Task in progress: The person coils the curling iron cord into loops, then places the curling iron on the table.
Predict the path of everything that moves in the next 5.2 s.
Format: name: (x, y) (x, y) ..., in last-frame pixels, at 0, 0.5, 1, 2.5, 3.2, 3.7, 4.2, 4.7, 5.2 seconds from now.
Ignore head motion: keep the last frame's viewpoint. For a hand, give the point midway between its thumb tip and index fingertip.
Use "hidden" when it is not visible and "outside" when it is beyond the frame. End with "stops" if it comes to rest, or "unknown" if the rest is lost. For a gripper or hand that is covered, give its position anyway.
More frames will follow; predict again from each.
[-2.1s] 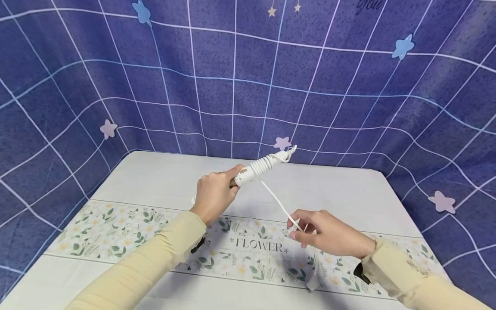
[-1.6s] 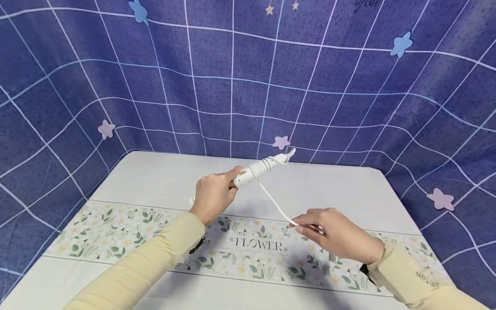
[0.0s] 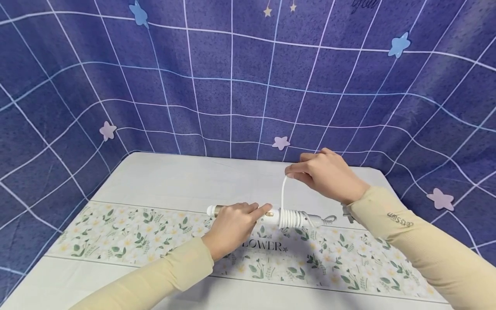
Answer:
white curling iron with cord: (270, 216) (273, 220) (271, 217) (267, 198) (257, 181) (250, 177) (252, 180) (253, 196) (257, 208)
left hand: (257, 211) (260, 213) (259, 212) (258, 196) (247, 183) (240, 178) (242, 183) (244, 196) (246, 206)
right hand: (283, 175) (284, 182) (278, 186) (290, 196) (279, 204) (283, 216) (275, 226) (273, 231) (272, 211)

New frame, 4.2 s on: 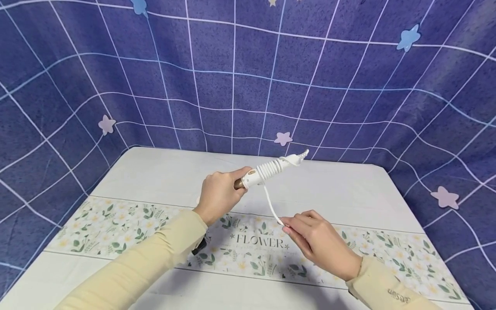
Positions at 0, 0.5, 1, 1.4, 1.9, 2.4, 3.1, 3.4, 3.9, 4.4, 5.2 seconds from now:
white curling iron with cord: (254, 177) (256, 193) (260, 206) (264, 214) (266, 214) (266, 205) (267, 200) (259, 190) (258, 194) (258, 201) (261, 193)
left hand: (244, 180) (246, 193) (248, 203) (253, 211) (255, 210) (251, 201) (255, 198) (251, 191) (249, 195) (248, 199) (251, 189)
right hand: (278, 224) (277, 230) (276, 210) (278, 187) (278, 180) (280, 187) (280, 201) (274, 203) (282, 202) (281, 203) (272, 193)

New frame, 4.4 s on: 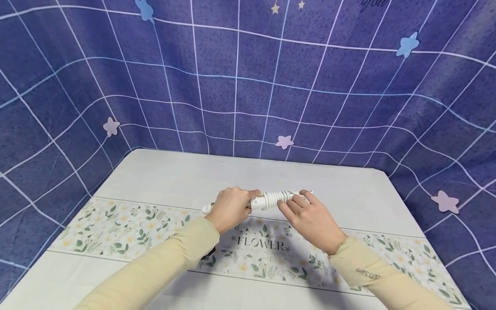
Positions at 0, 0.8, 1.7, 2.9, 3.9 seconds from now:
white curling iron with cord: (260, 202) (262, 195) (266, 194) stops
left hand: (250, 201) (253, 191) (257, 191) (248, 195) (244, 193)
right hand: (282, 205) (273, 195) stops

